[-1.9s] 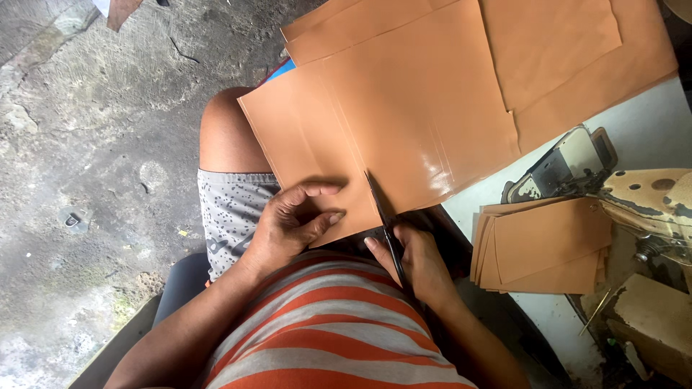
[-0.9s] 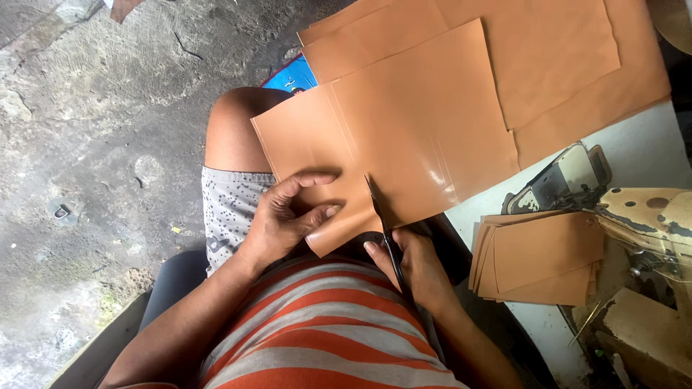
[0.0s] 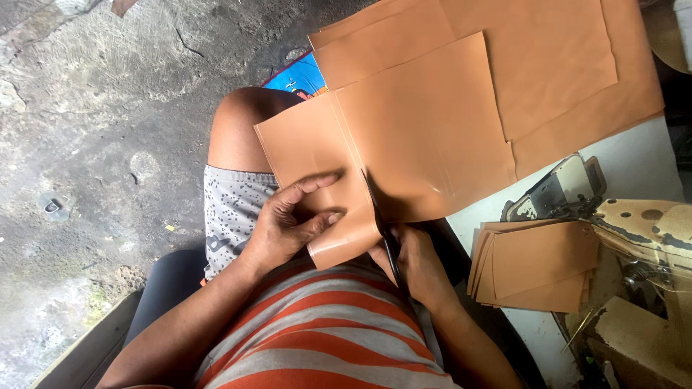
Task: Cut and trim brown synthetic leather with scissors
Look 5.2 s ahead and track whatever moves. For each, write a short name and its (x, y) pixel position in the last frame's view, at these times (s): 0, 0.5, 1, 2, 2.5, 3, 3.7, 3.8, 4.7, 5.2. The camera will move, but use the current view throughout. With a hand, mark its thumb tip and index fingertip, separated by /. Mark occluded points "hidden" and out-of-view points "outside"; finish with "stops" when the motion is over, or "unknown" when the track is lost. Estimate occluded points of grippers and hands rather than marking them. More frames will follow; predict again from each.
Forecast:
black-handled scissors: (387, 236) (385, 234) (382, 228) (376, 222) (377, 222) (373, 211) (369, 202) (368, 201) (361, 194) (360, 185)
brown synthetic leather sheet: (389, 146) (388, 147) (386, 151) (383, 157) (383, 157) (384, 158) (385, 156) (385, 156) (400, 145) (417, 135)
left hand: (348, 222)/(342, 179) (333, 210)/(317, 162) (334, 209)/(325, 168) (330, 212)/(321, 170) (332, 214)/(322, 167) (332, 215)/(322, 167) (328, 214)/(318, 164) (328, 214)/(319, 165) stops
right hand: (361, 240)/(381, 252) (367, 246)/(387, 260) (377, 245)/(380, 251) (373, 228)/(369, 236) (374, 233)/(371, 240) (373, 224)/(371, 226) (366, 213)/(365, 218) (363, 210)/(362, 215) (352, 203)/(356, 208) (359, 200)/(361, 207)

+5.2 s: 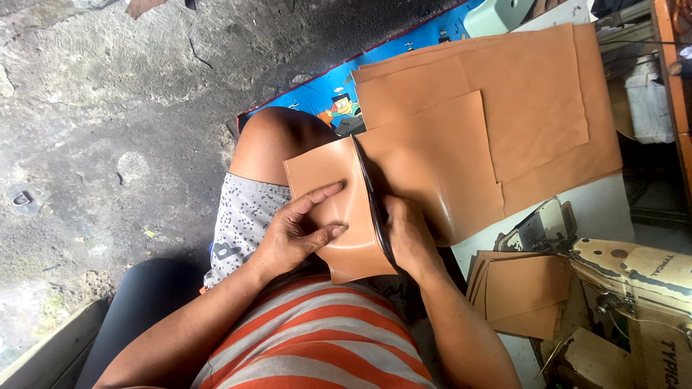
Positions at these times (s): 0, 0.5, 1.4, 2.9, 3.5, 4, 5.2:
black-handled scissors: (376, 207) (417, 199) (575, 270) (428, 298) (406, 280) stops
brown synthetic leather sheet: (432, 168) (448, 161) (448, 161) (442, 168) (426, 164) stops
brown leather rectangle: (333, 205) (345, 212) (437, 229) (524, 297) stops
left hand: (346, 235)/(342, 189) (351, 251)/(359, 204) (375, 226)/(377, 166) (398, 223)/(399, 194) (396, 232)/(394, 198) (397, 234)/(394, 200) (393, 236)/(391, 204)
right hand: (374, 220)/(375, 228) (386, 210)/(399, 229) (520, 256)/(527, 263) (409, 314)/(430, 317) (389, 287)/(392, 287) (386, 280)/(390, 283) (389, 280)/(395, 291)

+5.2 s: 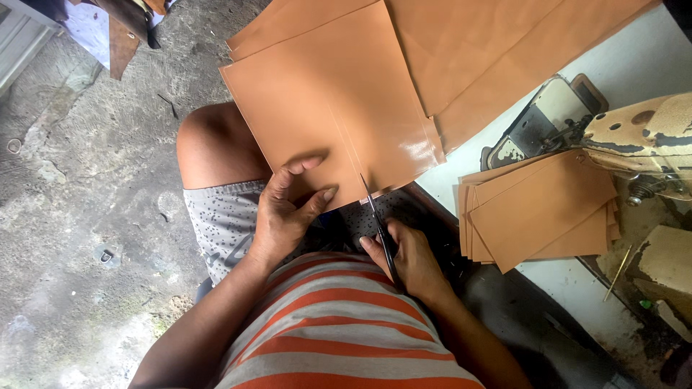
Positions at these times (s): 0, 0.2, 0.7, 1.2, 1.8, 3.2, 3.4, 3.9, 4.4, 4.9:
black-handled scissors: (381, 229) (381, 229) (383, 232) (378, 223) (377, 223) (371, 219) (373, 222) (368, 215) (369, 215) (361, 203)
brown synthetic leather sheet: (330, 105) (331, 105) (331, 110) (333, 118) (334, 130) (334, 144) stops
left hand: (338, 195)/(322, 162) (338, 195)/(324, 161) (334, 198)/(324, 170) (334, 204)/(324, 175) (325, 196)/(314, 165) (323, 198)/(310, 164) (320, 195)/(311, 163) (320, 196)/(311, 159) stops
right hand: (362, 240)/(378, 248) (363, 240)/(381, 251) (367, 242)/(386, 256) (357, 232)/(378, 249) (356, 236)/(379, 250) (357, 231)/(376, 247) (361, 234)/(379, 252) (347, 231)/(360, 239) (354, 235)/(363, 239) (346, 220)/(344, 214)

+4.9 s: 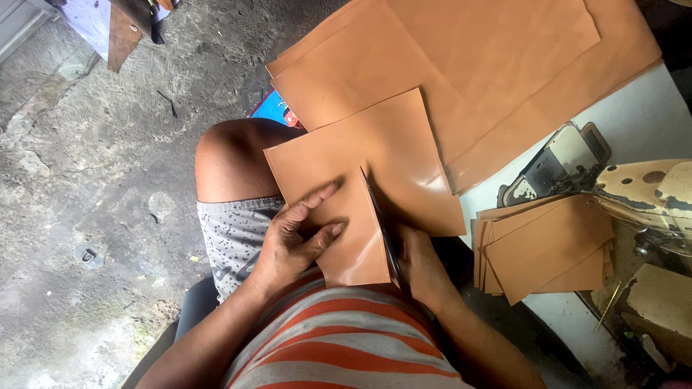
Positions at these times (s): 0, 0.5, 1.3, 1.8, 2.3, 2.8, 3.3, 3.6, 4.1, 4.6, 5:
black-handled scissors: (384, 232) (383, 232) (382, 221) (380, 216) (379, 214) (380, 206) (381, 213) (387, 227) (388, 239) (389, 243) (448, 250)
brown synthetic leather sheet: (365, 178) (367, 178) (372, 182) (386, 180) (390, 179) (406, 173) (416, 184) (421, 191) (422, 207) (423, 211) (480, 135)
brown leather rectangle: hidden hidden hidden hidden hidden (334, 208) (337, 210) (346, 224) (330, 236) (333, 241) (382, 153)
left hand: (350, 230)/(340, 186) (346, 229)/(337, 181) (348, 236)/(339, 186) (337, 226)/(338, 187) (334, 225)/(330, 179) (333, 226)/(331, 181) (342, 182)/(322, 128) (360, 206)/(403, 179) (370, 235)/(407, 199) (373, 241)/(415, 206) (417, 97)/(479, 95)
right hand: (369, 249)/(366, 242) (367, 253)/(383, 260) (371, 239)/(380, 250) (371, 230)/(368, 241) (378, 233)/(385, 245) (373, 229)/(385, 230) (360, 229)/(381, 243) (364, 250)/(384, 258) (364, 263)/(380, 266) (369, 264)/(387, 274) (413, 262)/(425, 277)

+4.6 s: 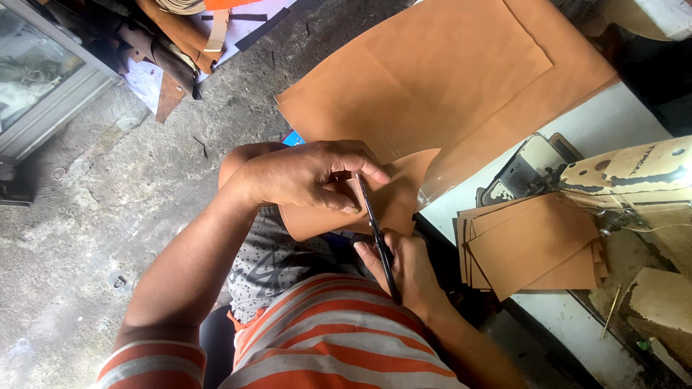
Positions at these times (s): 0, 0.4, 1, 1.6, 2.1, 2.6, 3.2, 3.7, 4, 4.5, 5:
black-handled scissors: (375, 229) (427, 233) (432, 238) (466, 218) (522, 221) (555, 234) (656, 324) (484, 285) (446, 257) (418, 214) (415, 202)
brown synthetic leather sheet: (398, 192) (435, 126) (417, 103) (417, 103) (417, 103) (417, 103) (417, 103) (419, 106) (425, 110) (407, 104) (393, 110)
brown leather rectangle: (322, 216) (363, 148) (370, 123) (400, 184) (422, 196) (447, 210) (532, 248) (534, 243) stops
left hand: (354, 213)/(387, 183) (381, 99)/(425, 93) (335, 155)/(317, 149) (388, 234)/(399, 176) (344, 168)/(336, 130) (368, 211)/(379, 163) (477, 276)/(498, 264) (402, 149)/(388, 110) (395, 148)/(410, 97) (403, 131)/(402, 76) (391, 139)/(384, 79)
right hand: (357, 245)/(376, 258) (396, 244)/(409, 260) (407, 245)/(418, 257) (419, 237)/(427, 223) (459, 226)/(473, 239) (506, 227)/(529, 237) (613, 290)/(638, 313) (452, 284)/(468, 289) (417, 262)/(431, 270) (394, 229)/(399, 229) (390, 212)/(403, 217)

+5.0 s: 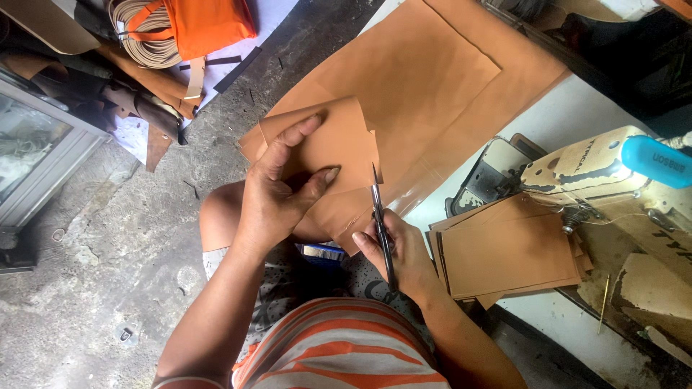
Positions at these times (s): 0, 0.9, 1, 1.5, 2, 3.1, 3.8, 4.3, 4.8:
brown synthetic leather sheet: (327, 148) (325, 151) (325, 152) (324, 152) (323, 154) (327, 165) (329, 171) (337, 177) (332, 180)
left hand: (335, 172)/(317, 119) (336, 177)/(316, 124) (335, 177)/(316, 125) (335, 177)/(315, 125) (335, 179)/(314, 126) (337, 187)/(320, 137) (344, 195)/(326, 138) (342, 200)/(331, 145) (335, 191)/(328, 150)
right hand: (357, 237)/(372, 239) (359, 232)/(371, 239) (359, 231)/(370, 240) (357, 233)/(371, 240) (360, 234)/(372, 245) (359, 226)/(372, 242) (359, 222)/(370, 234) (359, 221)/(373, 231) (364, 226)/(376, 240)

